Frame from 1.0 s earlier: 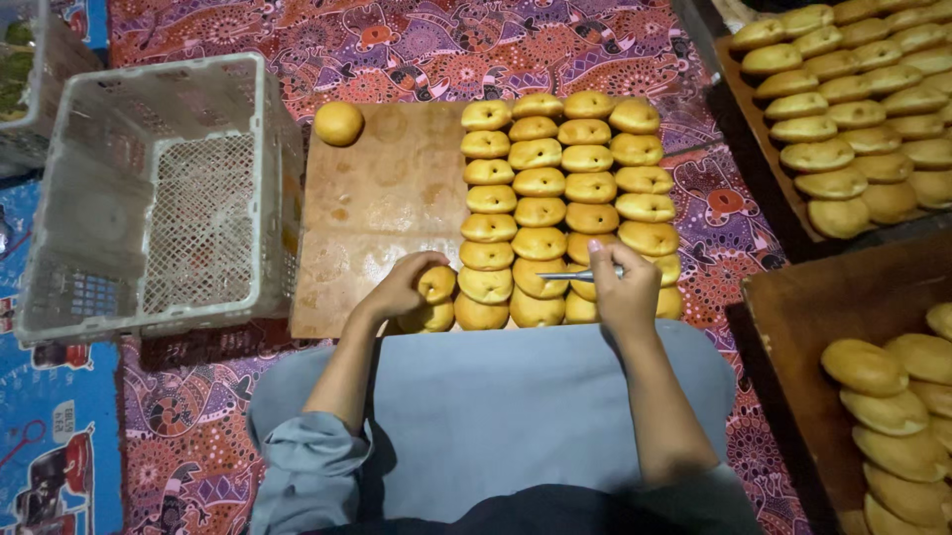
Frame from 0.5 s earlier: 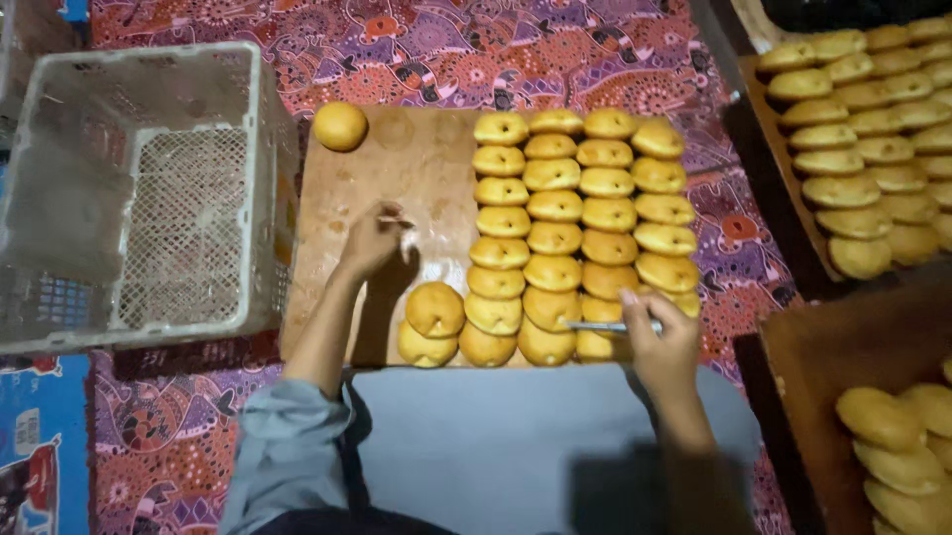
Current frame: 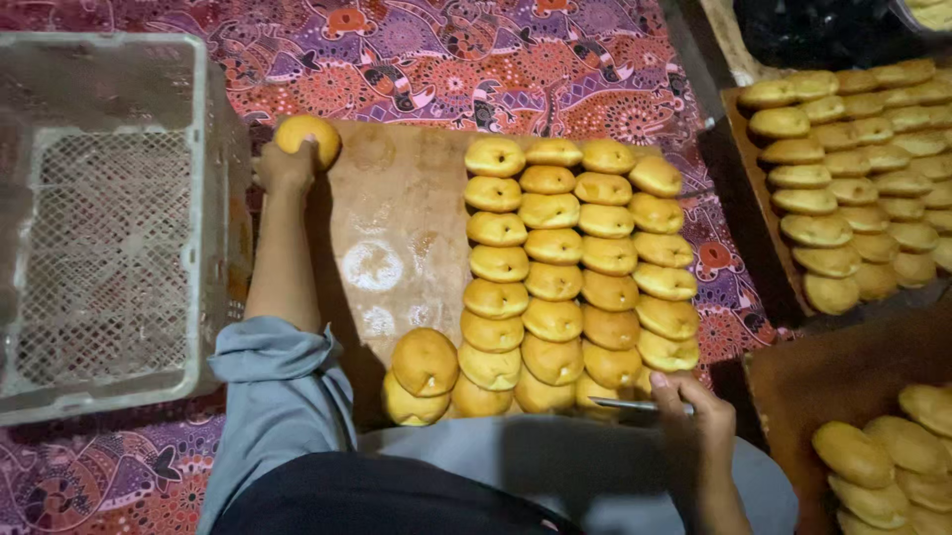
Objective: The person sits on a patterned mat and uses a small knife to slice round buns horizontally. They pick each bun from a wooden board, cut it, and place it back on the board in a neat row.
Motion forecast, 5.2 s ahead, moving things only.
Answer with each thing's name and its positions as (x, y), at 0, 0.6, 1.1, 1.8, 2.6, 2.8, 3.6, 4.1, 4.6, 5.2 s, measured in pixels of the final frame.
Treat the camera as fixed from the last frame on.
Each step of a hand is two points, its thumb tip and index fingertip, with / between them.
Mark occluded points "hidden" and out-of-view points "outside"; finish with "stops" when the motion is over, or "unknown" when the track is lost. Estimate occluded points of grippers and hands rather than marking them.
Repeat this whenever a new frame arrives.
small metal knife: (643, 404) (616, 380) (571, 437) (544, 458) (554, 473) (566, 461) (606, 417) (627, 393) stops
round golden bun: (306, 141) (453, 172) (477, 423) (488, 427) (510, 428) (510, 425) (524, 412) (433, 344) (432, 323) (437, 324)
left hand: (307, 143)/(271, 147) (441, 151)/(435, 117) (440, 379)/(452, 358) (471, 382)/(480, 357) (503, 386)/(514, 373) (509, 387)/(516, 374) (553, 448)/(523, 372) (422, 368)/(446, 314) (417, 340)/(427, 306) (437, 367)/(425, 302)
right hand: (658, 379)/(659, 394) (621, 377)/(625, 378) (583, 433)/(582, 434) (558, 457)/(569, 467) (564, 457)/(567, 471) (548, 424)/(552, 439) (554, 397)/(555, 403) (656, 374)/(645, 382) stops

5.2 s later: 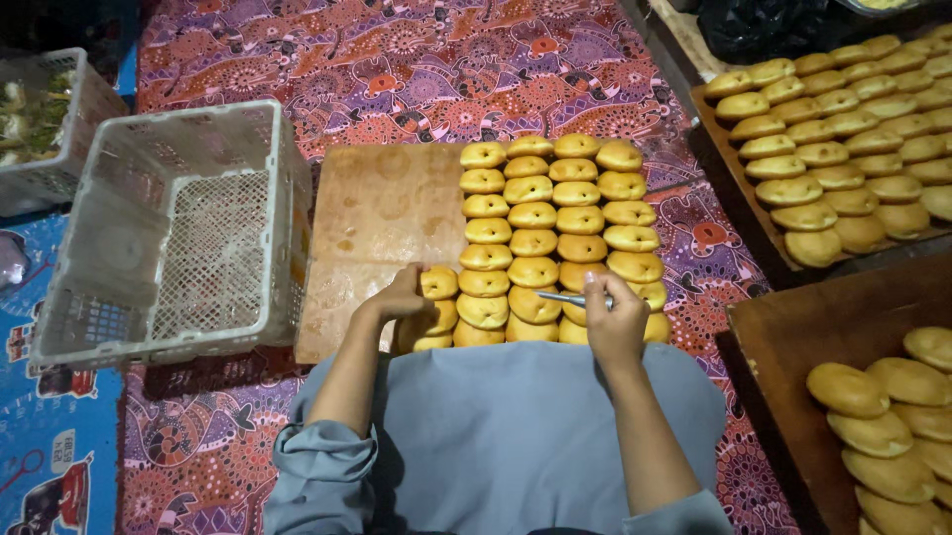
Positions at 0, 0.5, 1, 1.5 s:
small metal knife: (574, 300) (565, 259) (465, 289) (439, 390)
left hand: (435, 313)/(426, 266) (413, 269)/(394, 227) (430, 257)/(413, 239) (338, 383)/(337, 382)
right hand: (590, 276)/(590, 286) (570, 270)/(566, 261) (474, 292)/(466, 297) (435, 399)/(437, 416)

